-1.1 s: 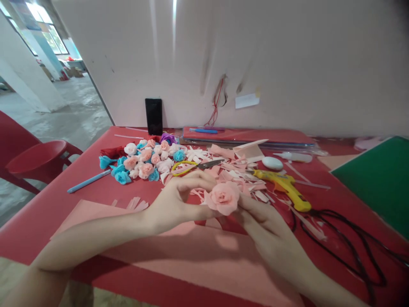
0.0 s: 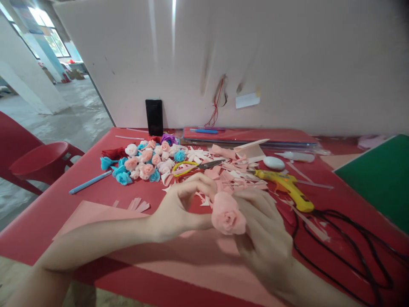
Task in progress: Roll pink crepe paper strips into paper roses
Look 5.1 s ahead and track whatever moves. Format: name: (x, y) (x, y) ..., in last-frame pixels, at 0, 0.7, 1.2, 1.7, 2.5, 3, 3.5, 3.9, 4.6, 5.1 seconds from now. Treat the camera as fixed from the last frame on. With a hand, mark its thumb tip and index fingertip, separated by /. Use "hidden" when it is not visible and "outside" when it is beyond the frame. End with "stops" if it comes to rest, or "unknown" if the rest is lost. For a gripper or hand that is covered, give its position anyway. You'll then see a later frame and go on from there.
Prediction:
pink crepe paper rose: (228, 217) (235, 204) (247, 218) (230, 217) (226, 247) (215, 243) (211, 234) (224, 216) (245, 179) (240, 188)
left hand: (227, 226)/(217, 211) (225, 208)/(220, 210) (222, 217)/(230, 214) (234, 228)/(235, 213) (219, 257)/(232, 253) (203, 253)/(223, 260) (204, 244)/(221, 243) (215, 220)/(228, 207) (213, 192)/(217, 193) (224, 203)/(228, 207)
right hand: (234, 209)/(216, 214) (227, 203)/(216, 219) (238, 208)/(222, 202) (233, 205)/(219, 204) (247, 222)/(219, 218) (249, 222)/(221, 227) (237, 217)/(222, 235) (233, 200)/(212, 203) (229, 184)/(220, 192) (221, 198)/(216, 205)

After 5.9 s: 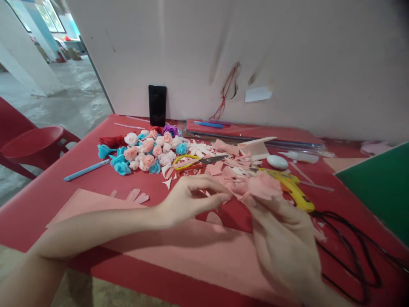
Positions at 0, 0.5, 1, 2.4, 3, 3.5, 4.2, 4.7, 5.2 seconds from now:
pink crepe paper rose: (263, 188) (260, 170) (233, 178) (233, 177) (219, 185) (220, 191) (221, 191) (222, 189) (230, 175)
pink crepe paper petal: (214, 219) (215, 222) (216, 224) (215, 221) (215, 221) (215, 223) (214, 222) (211, 217) (208, 193)
left hand: (229, 197)/(232, 205) (216, 222)/(214, 223) (215, 220)/(219, 220) (220, 222)/(220, 224) (218, 224)/(219, 225) (221, 225)/(220, 221) (207, 211)/(209, 213) (203, 209)/(205, 210) (200, 179)/(205, 179)
right hand: (237, 195)/(232, 192) (249, 181)/(245, 188) (235, 186)/(245, 206) (233, 187)/(238, 200) (221, 195)/(218, 199) (220, 202)/(230, 214) (223, 203)/(229, 216) (221, 200)/(226, 213) (228, 181)/(227, 193)

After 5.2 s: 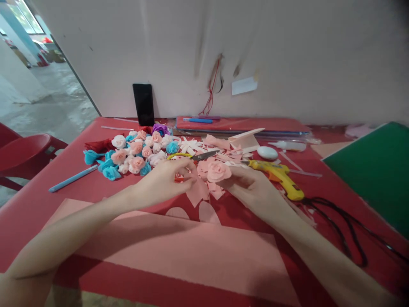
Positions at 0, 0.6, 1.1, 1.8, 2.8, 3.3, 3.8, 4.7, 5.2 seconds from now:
pink crepe paper rose: (217, 171) (232, 201) (218, 197) (253, 203) (231, 222) (222, 206) (216, 203) (211, 189) (209, 185)
pink crepe paper petal: (197, 191) (204, 173) (199, 174) (201, 172) (231, 195) (225, 188) (216, 185) (218, 179) (217, 178)
left hand: (189, 178)/(194, 178) (209, 191)/(221, 190) (214, 205)/(218, 203) (202, 181)/(215, 158) (215, 215)/(240, 219) (214, 215)/(225, 210) (214, 211)/(220, 204) (218, 200)/(220, 199) (211, 194)/(218, 191)
right hand: (215, 178)/(216, 190) (220, 192)/(217, 212) (208, 198)/(206, 218) (235, 192)/(223, 195) (222, 200)/(210, 208) (220, 197)/(222, 223) (216, 193)/(220, 217) (214, 192)/(205, 193) (215, 192)/(210, 198)

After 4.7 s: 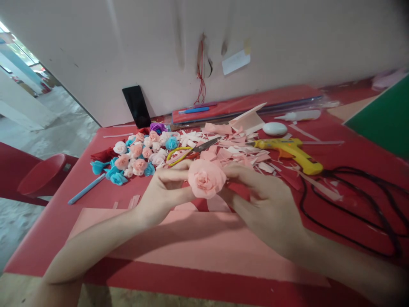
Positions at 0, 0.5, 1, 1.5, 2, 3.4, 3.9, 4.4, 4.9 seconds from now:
pink crepe paper rose: (206, 179) (205, 175) (209, 165) (208, 177) (207, 179) (191, 190) (186, 199) (185, 207) (186, 209)
pink crepe paper petal: (212, 168) (212, 167) (206, 178) (209, 193) (207, 196) hidden hidden hidden hidden
left hand: (211, 190)/(213, 189) (207, 184)/(213, 180) (201, 174)/(215, 171) (207, 183)/(210, 192) (206, 188)/(200, 185) (208, 199)/(190, 173) (203, 208)/(200, 178) (198, 216)/(222, 201) (186, 219)/(198, 220)
right hand: (212, 181)/(203, 184) (213, 181)/(209, 189) (206, 177)/(218, 192) (204, 187)/(218, 208) (203, 193)/(213, 210) (204, 196)/(221, 220) (205, 203)/(212, 223) (219, 203)/(208, 225) (224, 202)/(213, 216)

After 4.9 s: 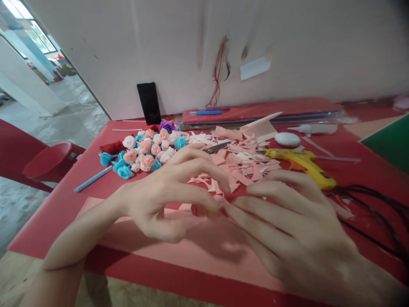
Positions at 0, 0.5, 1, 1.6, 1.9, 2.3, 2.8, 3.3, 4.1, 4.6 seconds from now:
pink crepe paper rose: (199, 209) (197, 222) (201, 229) (204, 210) (202, 207) (204, 204) (201, 199) (202, 199) (201, 211) (201, 206)
left hand: (202, 218)/(213, 220) (195, 211)/(205, 219) (199, 218)/(205, 228) (218, 228)/(234, 208) (207, 214)/(239, 204) (206, 214)/(240, 214) (204, 207)/(235, 195) (205, 207)/(230, 198) (206, 213)/(235, 223) (206, 212)/(231, 207)
right hand: (239, 206)/(224, 219) (241, 219)/(213, 221) (239, 208)/(219, 220) (238, 204)/(225, 217) (232, 201)/(222, 216) (238, 200)/(229, 228) (226, 203)/(220, 215) (227, 201)/(220, 215) (228, 209)/(224, 234) unknown

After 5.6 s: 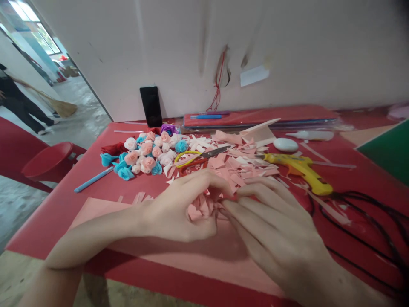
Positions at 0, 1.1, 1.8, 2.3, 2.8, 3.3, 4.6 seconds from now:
pink crepe paper rose: (202, 206) (221, 235) (221, 243) (230, 241) (225, 244) (223, 241) (222, 250)
left hand: (211, 212)/(233, 200) (230, 223)/(226, 227) (232, 227)/(225, 235) (229, 211)/(230, 230) (237, 228)/(225, 233) (224, 236)/(228, 238) (241, 248)/(231, 256)
right hand: (237, 206)/(216, 213) (228, 215)/(226, 235) (224, 218)/(221, 240) (229, 210)/(225, 237) (221, 216)/(219, 237) (233, 220)/(237, 250) unknown

